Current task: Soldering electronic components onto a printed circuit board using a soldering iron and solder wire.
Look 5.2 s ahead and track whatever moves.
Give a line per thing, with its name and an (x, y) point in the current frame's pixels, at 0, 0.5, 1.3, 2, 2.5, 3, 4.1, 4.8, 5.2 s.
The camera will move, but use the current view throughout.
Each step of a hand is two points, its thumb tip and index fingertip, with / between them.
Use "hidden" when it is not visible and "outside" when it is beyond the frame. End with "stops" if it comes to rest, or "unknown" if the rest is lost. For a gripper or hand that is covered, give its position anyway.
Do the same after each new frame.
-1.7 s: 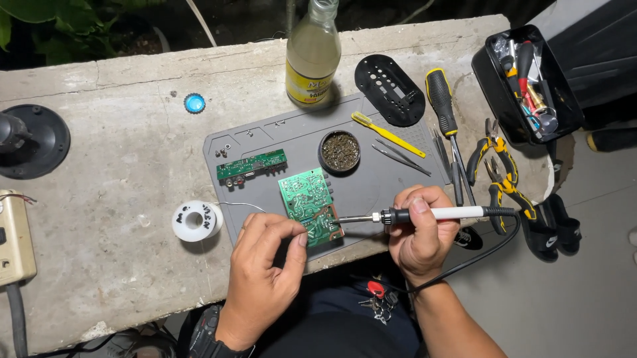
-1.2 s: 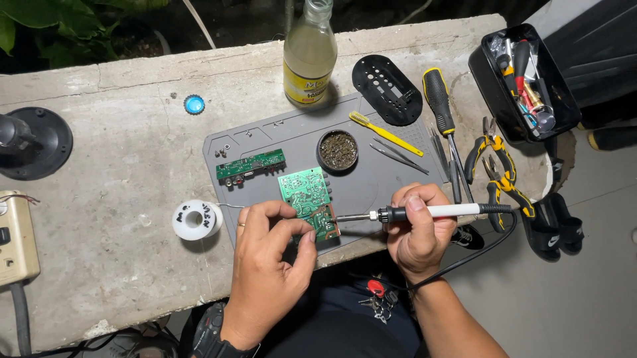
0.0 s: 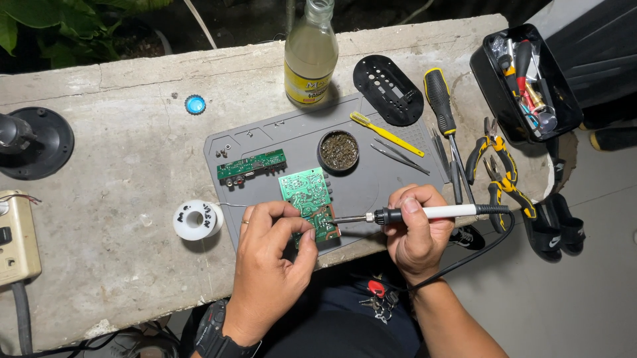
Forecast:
strand of solder wire: (314, 228) (315, 227) (316, 226) (288, 193) (301, 168) (323, 144) (302, 154) (301, 233) (302, 229)
left hand: (307, 232)/(308, 233) (308, 231)/(308, 233) (308, 230)/(310, 231) (276, 203)/(284, 192) (294, 170)/(295, 165) (316, 147)/(321, 144) (289, 153)/(293, 159) (295, 237)/(294, 235) (295, 233)/(295, 233)
right hand: (409, 201)/(401, 212) (408, 200)/(401, 212) (409, 200)/(402, 213) (424, 196)/(414, 202) (426, 193)/(417, 200) (433, 192)/(422, 199) (400, 175)/(401, 179) (416, 212)/(406, 221) (419, 210)/(408, 216)

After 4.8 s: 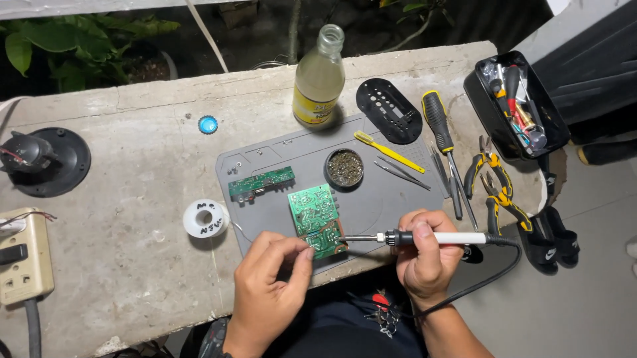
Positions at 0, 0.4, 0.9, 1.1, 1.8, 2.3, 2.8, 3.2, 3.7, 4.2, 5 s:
right hand: (422, 226)/(413, 235) (424, 224)/(414, 230) (420, 226)/(411, 232) (419, 226)/(411, 234) (418, 225)/(410, 233) (418, 225)/(409, 232) (416, 224)/(407, 233) (415, 224)/(407, 233) (421, 223)/(411, 231) (500, 218)/(493, 215) (455, 204)/(456, 199)

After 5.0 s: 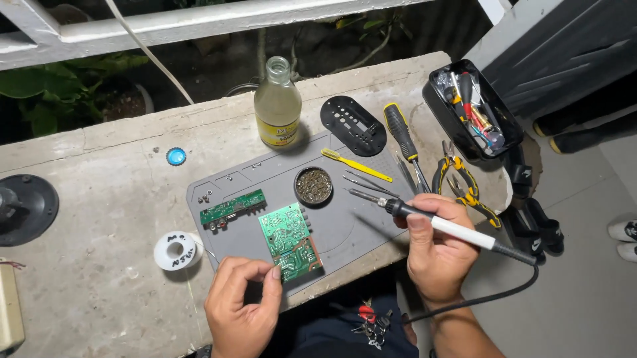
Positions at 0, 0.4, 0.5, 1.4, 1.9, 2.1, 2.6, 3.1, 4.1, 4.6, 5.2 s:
strand of solder wire: (280, 266) (278, 266) (278, 265) (276, 254) (283, 249) stops
left hand: (273, 265)/(272, 271) (273, 265)/(271, 272) (272, 266)/(271, 271) (271, 258)/(270, 259) (278, 252)/(278, 252) stops
right hand: (413, 212)/(416, 207) (369, 197)/(372, 191) (365, 195)/(368, 189) (385, 228)/(384, 221) (374, 223)/(373, 221) (371, 224)/(371, 222) stops

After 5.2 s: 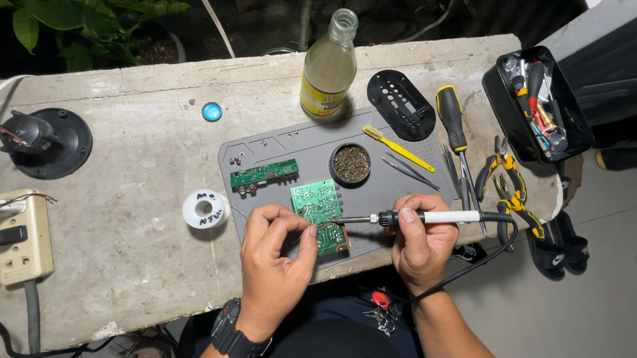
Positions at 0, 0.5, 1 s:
right hand: (407, 211)/(407, 210) (407, 211)/(407, 210) (420, 209)/(418, 207)

